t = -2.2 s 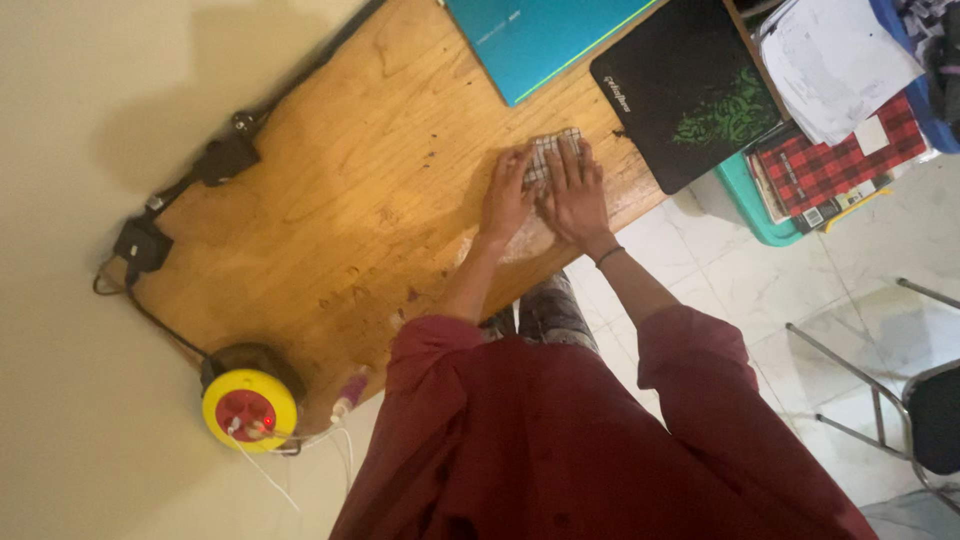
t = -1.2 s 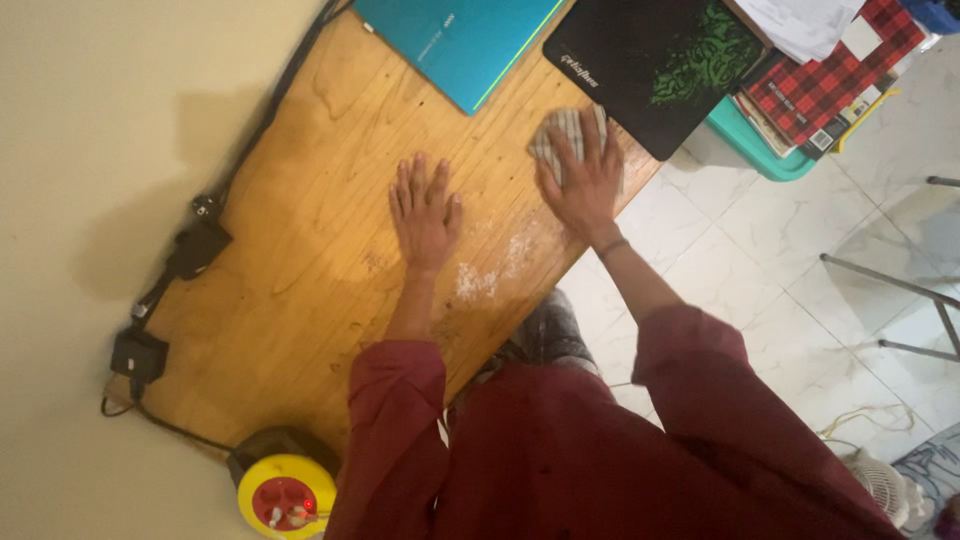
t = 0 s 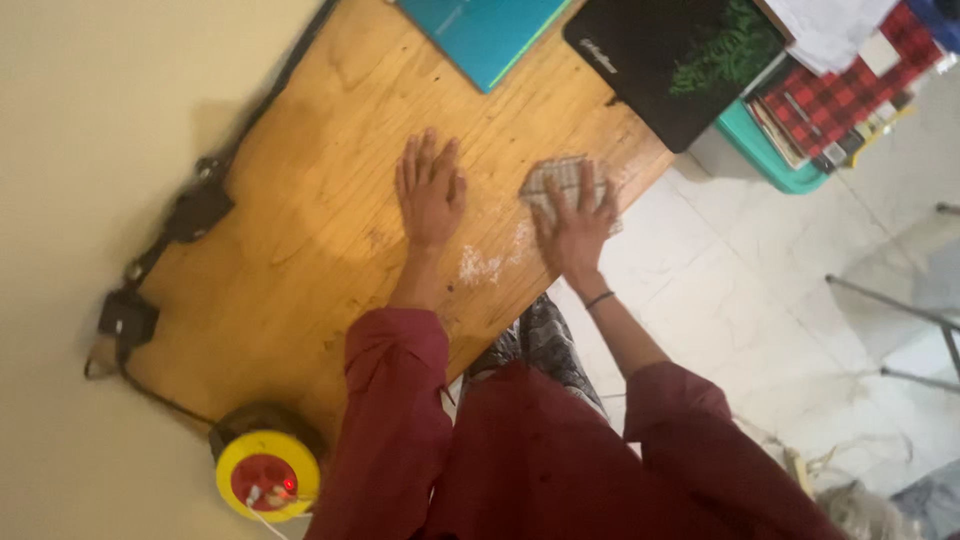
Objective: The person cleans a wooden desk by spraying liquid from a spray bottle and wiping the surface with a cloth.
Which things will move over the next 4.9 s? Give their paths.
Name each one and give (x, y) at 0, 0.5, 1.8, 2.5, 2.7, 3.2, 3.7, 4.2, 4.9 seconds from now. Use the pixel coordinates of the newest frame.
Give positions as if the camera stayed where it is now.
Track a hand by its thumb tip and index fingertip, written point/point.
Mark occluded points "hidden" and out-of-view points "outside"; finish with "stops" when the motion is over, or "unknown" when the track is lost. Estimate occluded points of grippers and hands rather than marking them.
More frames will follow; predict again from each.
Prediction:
checkered cloth: (569, 195) (563, 192) (543, 136) (539, 131) (539, 123) (544, 118) (560, 133) (570, 159) (562, 172)
purple and white spray bottle: (367, 433) (367, 433) (367, 433) (367, 433) (367, 433) (367, 433) (393, 263) (517, 194) (481, 186)
left hand: (457, 174)/(450, 141) (451, 169)/(447, 138) (445, 171)/(445, 137) (456, 165)/(448, 135) (465, 228)/(460, 206) (382, 389)/(334, 422) (398, 240)/(350, 229) (520, 172)/(519, 117) (501, 165)/(494, 113)
right hand: (532, 209)/(546, 177) (531, 208)/(544, 175) (518, 160)/(528, 123) (516, 147)/(523, 119) (516, 138)/(521, 107) (531, 132)/(531, 99) (537, 142)/(547, 115) (541, 176)/(549, 147) (535, 192)/(546, 164)

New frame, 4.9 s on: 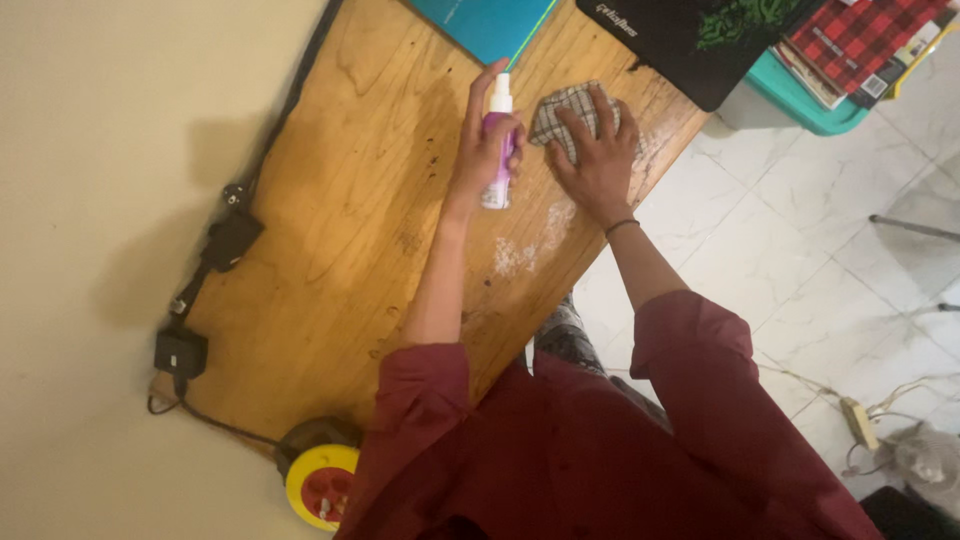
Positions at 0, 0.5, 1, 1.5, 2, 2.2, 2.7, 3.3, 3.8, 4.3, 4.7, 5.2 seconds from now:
checkered cloth: (581, 121) (593, 159) (594, 157) (596, 154) (597, 154) (595, 155) (597, 157) (591, 137) (567, 118) (557, 109) (567, 185) (610, 163)
purple and white spray bottle: (498, 141) (525, 130) (518, 136) (522, 138) (524, 139) (470, 130) (403, 109) (394, 114) stops
left hand: (515, 119)/(502, 67) (536, 129)/(537, 82) (527, 130)/(532, 81) (528, 136)/(533, 87) (533, 135)/(531, 84) (485, 128)/(452, 97) (424, 101)/(386, 84) (468, 188)/(461, 159) (464, 185)/(452, 149) (461, 185)/(451, 144) (461, 179)/(454, 139) (456, 176)/(451, 139)
right hand: (554, 148)/(562, 115) (562, 171)/(576, 143) (563, 166)/(576, 139) (567, 165)/(581, 138) (567, 166)/(581, 139) (567, 166)/(582, 138) (571, 164)/(585, 136) (562, 149)/(577, 118) (548, 164)/(538, 131) (534, 156)/(526, 118) (553, 218)/(533, 191) (584, 181)/(588, 147)

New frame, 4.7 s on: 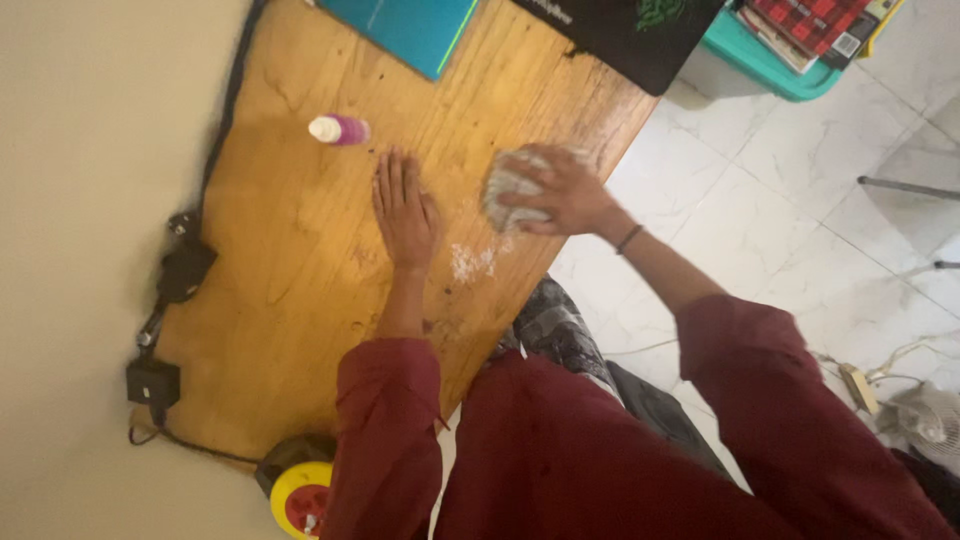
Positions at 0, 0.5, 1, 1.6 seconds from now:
checkered cloth: (528, 187) (570, 161) (526, 182) (531, 177)
right hand: (517, 221)/(495, 196) (546, 181)/(545, 148) (513, 210)/(501, 176) (517, 208)/(511, 174)

